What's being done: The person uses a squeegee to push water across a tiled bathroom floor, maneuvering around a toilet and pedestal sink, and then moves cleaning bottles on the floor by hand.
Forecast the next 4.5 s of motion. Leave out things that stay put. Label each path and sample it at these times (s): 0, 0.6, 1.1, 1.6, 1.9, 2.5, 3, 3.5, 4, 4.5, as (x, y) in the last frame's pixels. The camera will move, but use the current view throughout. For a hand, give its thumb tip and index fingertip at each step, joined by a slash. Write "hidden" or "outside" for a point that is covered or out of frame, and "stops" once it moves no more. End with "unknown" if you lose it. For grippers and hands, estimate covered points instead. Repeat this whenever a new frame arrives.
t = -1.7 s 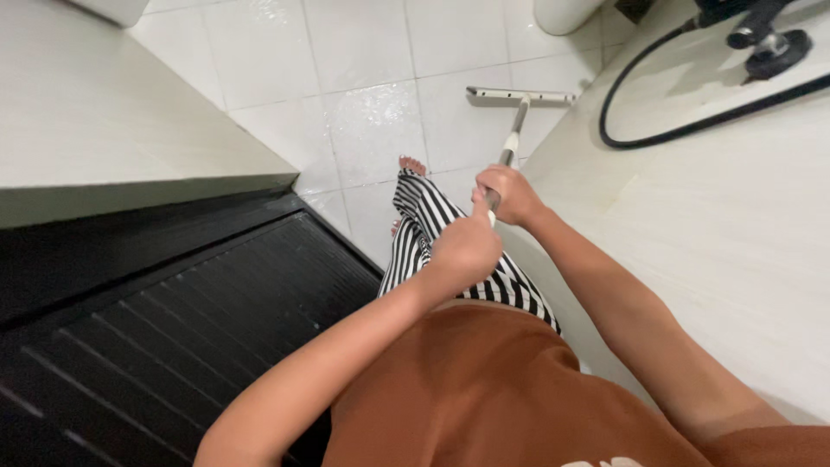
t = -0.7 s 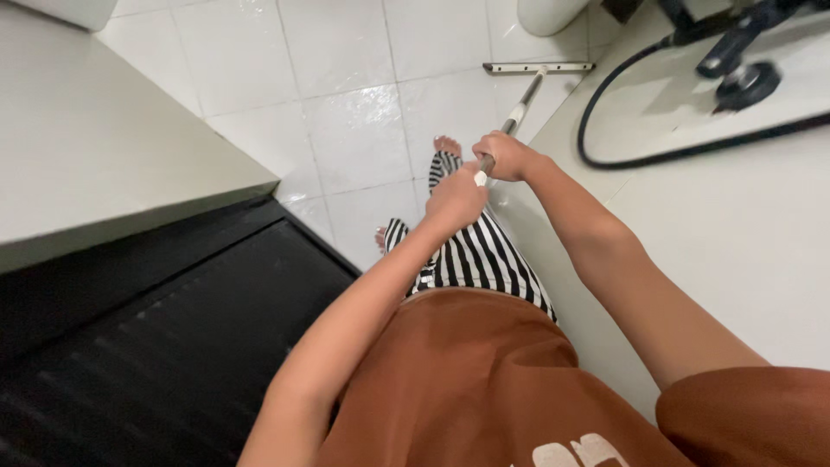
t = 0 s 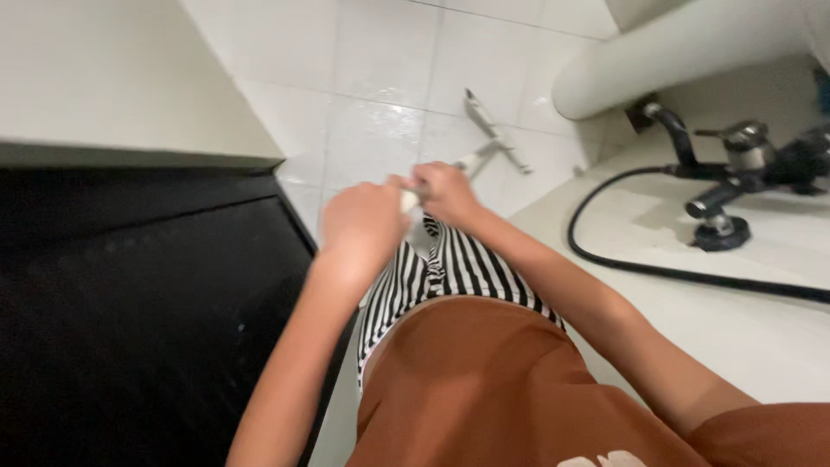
long-handled white floor squeegee: (467, 163) (202, 153) (208, 104) (233, 98) (319, 81) (495, 121) (442, 103) (467, 118) (487, 121) (443, 138)
left hand: (403, 213)/(396, 191) (240, 158)/(225, 153) (165, 76)/(210, 64) (230, 88)/(258, 99) (329, 76)/(343, 83) (521, 141)/(523, 148) (438, 125)/(443, 131) (484, 141)/(485, 145) (480, 145)/(483, 148) (457, 161)/(461, 165)
right hand: (411, 188)/(423, 191) (245, 174)/(238, 157) (159, 95)/(161, 82) (186, 93)/(212, 98) (318, 17)/(328, 49) (638, 130)/(624, 162) (518, 153)/(516, 153) (559, 172)/(552, 177) (570, 190)/(563, 198) (561, 190)/(554, 188)

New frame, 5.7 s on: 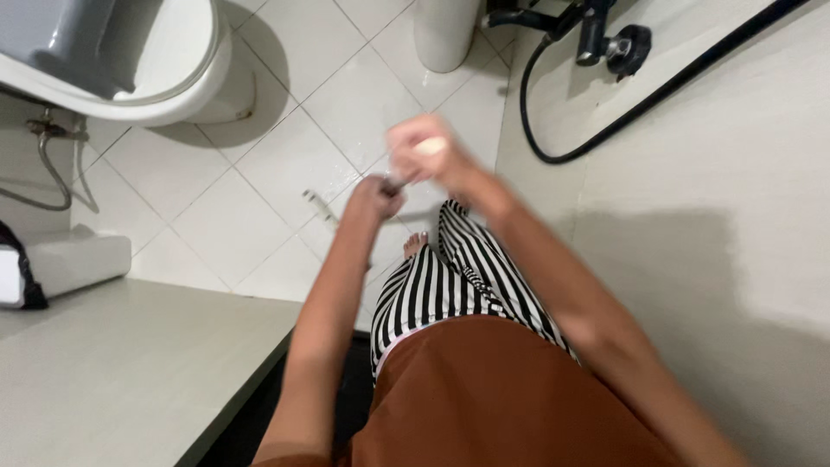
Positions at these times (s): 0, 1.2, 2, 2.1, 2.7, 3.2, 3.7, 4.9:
long-handled white floor squeegee: (389, 189) (345, 189) (496, 97) (498, 96) (498, 65) (477, 65) (293, 231) (337, 217)
left hand: (389, 185)/(388, 188) (369, 179)/(374, 185) (550, 97)/(555, 107) (554, 94)/(558, 103) (539, 57)/(540, 65) (479, 90)/(482, 93) (322, 224)/(326, 231) (381, 183)/(383, 184)
right hand: (397, 152)/(408, 165) (365, 204)/(381, 212) (645, 47)/(649, 90) (651, 39)/(655, 84) (550, 42)/(546, 37) (450, 108)/(482, 96) (303, 282)/(331, 274) (346, 333)/(362, 325)

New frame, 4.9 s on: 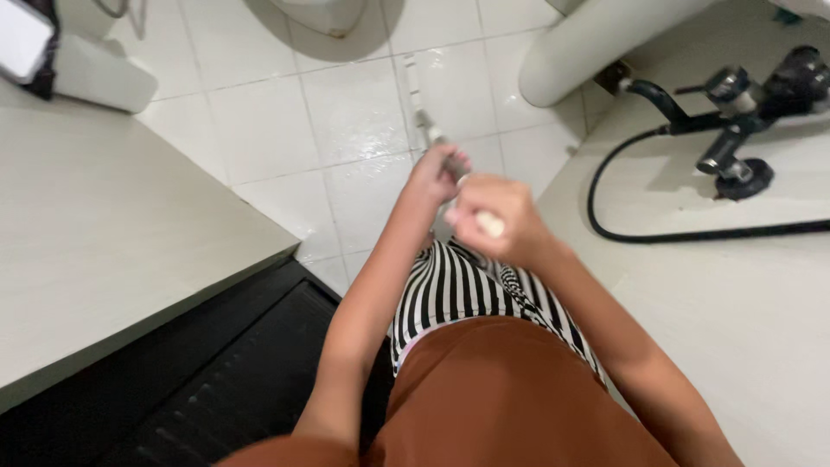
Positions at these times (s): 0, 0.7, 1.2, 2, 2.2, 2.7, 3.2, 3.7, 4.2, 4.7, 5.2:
long-handled white floor squeegee: (436, 137) (242, 93) (220, 39) outside outside (340, 35) (475, 36) outside outside outside (475, 51)
left hand: (454, 147)/(454, 150) (295, 134)/(295, 135) (259, 73)/(263, 75) (227, 26)/(230, 32) (257, 20)/(265, 28) (362, 82)/(364, 88) (476, 81)/(477, 92) (406, 26)/(403, 31) (482, 29)/(484, 37) (392, 5)/(394, 12) (469, 105)/(464, 116)
right hand: (455, 218)/(472, 220) (300, 139)/(322, 145) (245, 6)/(247, 31) outside outside (388, 79)/(385, 84) (483, 78)/(483, 77) outside/(421, 5) (491, 8)/(489, 13) outside (491, 125)/(482, 124)

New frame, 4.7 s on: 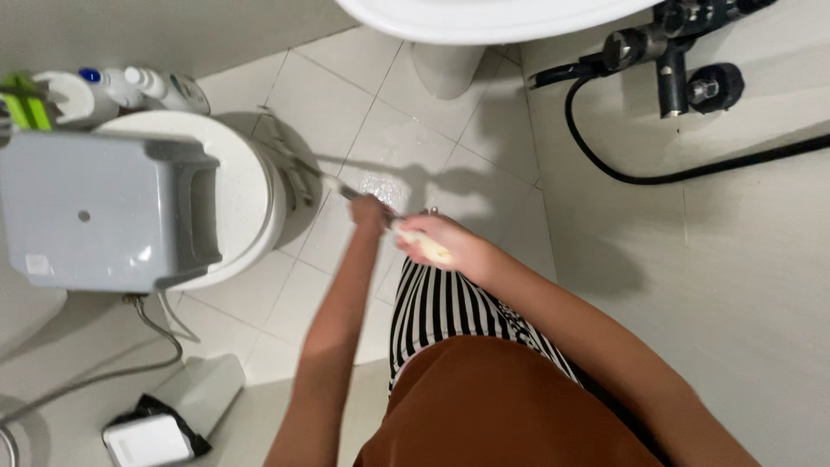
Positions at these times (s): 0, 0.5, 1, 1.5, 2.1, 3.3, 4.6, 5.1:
long-handled white floor squeegee: (336, 185) (471, 199) (499, 212) (486, 205) (430, 196) (388, 189) (458, 212) (510, 162)
left hand: (361, 191)/(368, 195) (497, 221)/(500, 228) (508, 226)/(514, 232) (481, 211)/(484, 221) (414, 219)/(408, 223) (315, 232)/(295, 233) (426, 295)/(426, 316) (514, 237)/(516, 252)
right hand: (402, 227)/(396, 227) (556, 279)/(545, 277) (560, 291)/(555, 275) (504, 281)/(500, 283) (465, 276)/(460, 248) (322, 224)/(318, 211) (424, 273)/(422, 257) (507, 228)/(488, 205)

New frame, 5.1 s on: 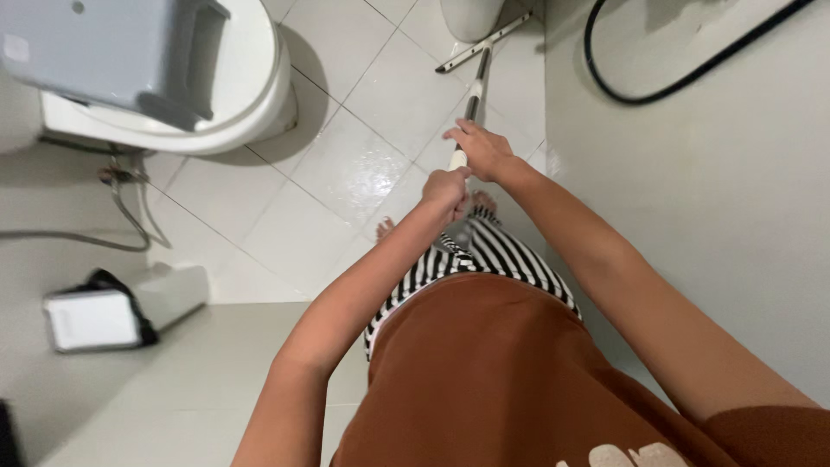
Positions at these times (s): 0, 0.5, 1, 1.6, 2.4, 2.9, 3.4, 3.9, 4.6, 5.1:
long-handled white floor squeegee: (476, 91) (587, 93) (601, 80) (502, 92) (570, 93) (528, 182) (528, 260) (555, 253) (502, 37) outside
left hand: (469, 170)/(469, 187) (608, 148)/(595, 150) (598, 160)/(591, 163) (505, 149)/(487, 146) (550, 151)/(531, 158) (494, 230)/(475, 241) (478, 312)/(472, 323) (484, 297)/(470, 285) (469, 71)/(453, 88) (453, 8)/(463, 28)
right hand: (465, 167)/(450, 139) (599, 157)/(575, 127) (578, 151)/(568, 133) (465, 144)/(461, 128) (528, 151)/(522, 140) (479, 222)/(480, 214) (462, 296)/(467, 290) (464, 270)/(470, 265) (450, 89)/(452, 88) (451, 51)/(444, 47)

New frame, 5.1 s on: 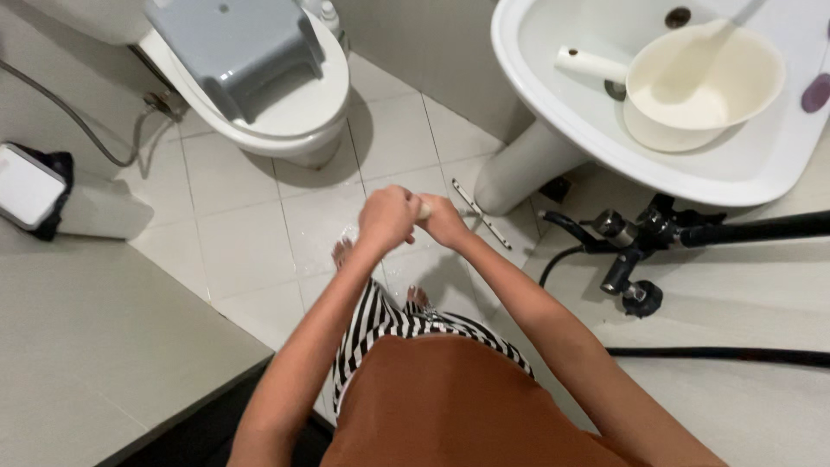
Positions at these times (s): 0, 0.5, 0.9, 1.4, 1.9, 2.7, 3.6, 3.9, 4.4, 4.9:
long-handled white floor squeegee: (464, 214) (418, 230) (360, 228) (375, 235) (489, 241) (332, 211) (256, 160) (273, 156) (409, 170) (417, 148)
left hand: (414, 197)/(416, 210) (322, 240)/(330, 258) (291, 240)/(265, 240) (314, 250)/(292, 250) (446, 273)/(437, 294) (292, 264)/(288, 260) (266, 189)/(269, 200) (307, 166)/(310, 174) (348, 187)/(355, 196) (379, 153)/(394, 162)
right hand: (411, 216)/(409, 210) (353, 260)/(360, 249) (301, 244)/(307, 227) (321, 252)/(329, 239) (459, 282)/(451, 266) (307, 254)/(301, 235) (269, 200)/(282, 195) (295, 184)/(311, 186) (385, 208)/(387, 202) (403, 162)/(415, 152)

